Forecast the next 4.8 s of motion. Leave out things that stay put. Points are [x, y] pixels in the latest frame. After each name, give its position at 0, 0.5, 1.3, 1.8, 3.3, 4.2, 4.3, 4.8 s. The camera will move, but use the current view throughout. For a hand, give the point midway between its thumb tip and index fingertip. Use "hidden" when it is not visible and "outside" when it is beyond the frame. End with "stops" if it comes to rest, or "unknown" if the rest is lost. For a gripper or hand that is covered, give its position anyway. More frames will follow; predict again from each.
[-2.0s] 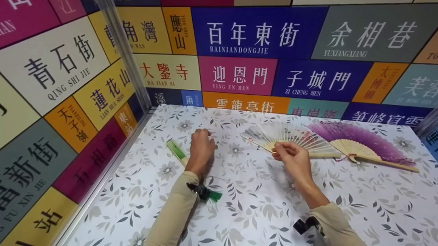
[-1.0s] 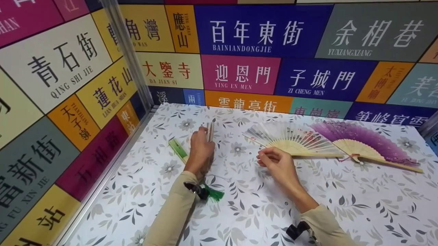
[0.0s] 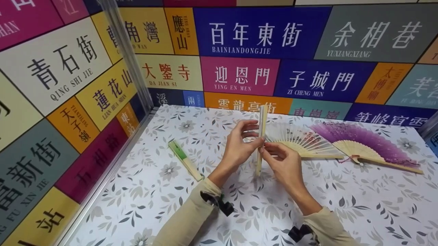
white folding fan with red blossoms: [261, 139] [270, 136] [270, 135] [270, 134] [272, 129] [273, 127] stops
left hand: [265, 127] [270, 131] [268, 135] [267, 135] [263, 132] [261, 131] stops
right hand: [266, 144] [272, 143] [275, 142] [276, 142] [281, 141] [284, 140] stops

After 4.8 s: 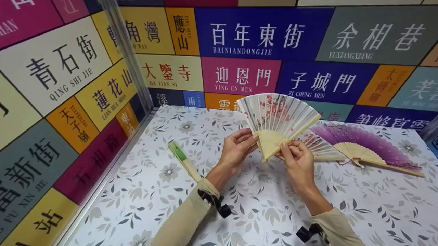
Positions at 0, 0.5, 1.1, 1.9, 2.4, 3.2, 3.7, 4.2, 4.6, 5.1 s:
white folding fan with red blossoms: [274, 126] [274, 126] [274, 124] [274, 123] [274, 120] [275, 119] stops
right hand: [287, 141] [288, 141] [289, 141] [290, 141] [290, 141] [292, 140] [294, 139] stops

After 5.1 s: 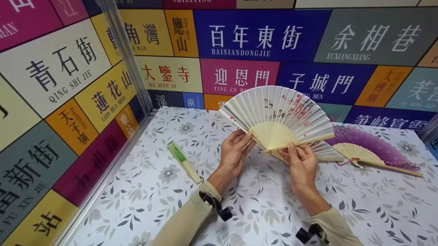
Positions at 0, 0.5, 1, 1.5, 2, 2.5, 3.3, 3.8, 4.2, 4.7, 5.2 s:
white folding fan with red blossoms: [274, 118] [275, 118] [274, 118] [275, 118] [274, 117] [274, 116] [272, 115] [270, 115] [268, 115] [273, 118] [289, 129]
left hand: [254, 129] [254, 130] [254, 130] [253, 129] [253, 130] [252, 130] [250, 130] [247, 131] [246, 130] [249, 132] [262, 140]
right hand: [295, 140] [295, 140] [295, 140] [296, 140] [296, 140] [295, 140] [293, 140] [291, 141] [291, 142] [296, 147] [312, 157]

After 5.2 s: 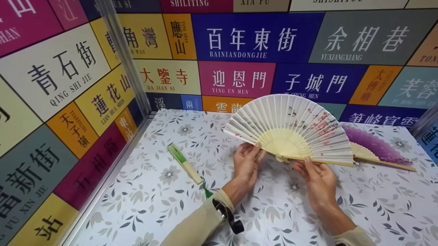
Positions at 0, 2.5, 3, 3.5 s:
white folding fan with red blossoms: [287, 127] [385, 194] [383, 192] hidden
left hand: [261, 139] [339, 190] [332, 186] [308, 170]

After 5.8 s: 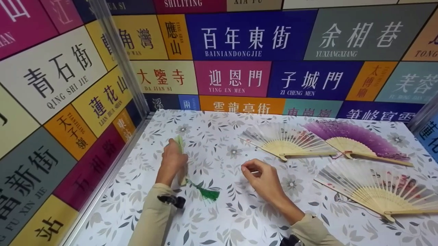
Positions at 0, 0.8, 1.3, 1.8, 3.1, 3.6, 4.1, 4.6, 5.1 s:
green folding fan with tassel: [181, 161] [236, 145] [260, 138] [267, 135] [270, 132] [271, 130] [271, 130] stops
left hand: [183, 144] [242, 129] [265, 123] [270, 133] [267, 135] [266, 135] [264, 135] [264, 133] [262, 132]
right hand: [246, 164] [249, 154] [265, 146] [273, 143] [279, 143] [280, 143] [281, 142] stops

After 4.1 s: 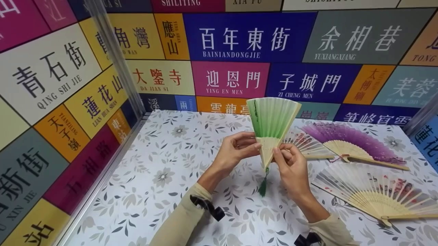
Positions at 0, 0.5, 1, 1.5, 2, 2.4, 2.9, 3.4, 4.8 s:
green folding fan with tassel: [270, 133] [271, 132] [272, 131] [272, 128] [271, 126] [270, 125] [271, 124] [271, 123] [271, 120]
left hand: [262, 138] [262, 136] [261, 135] [259, 133] [257, 132] [255, 131] [255, 131] [253, 130] [250, 128]

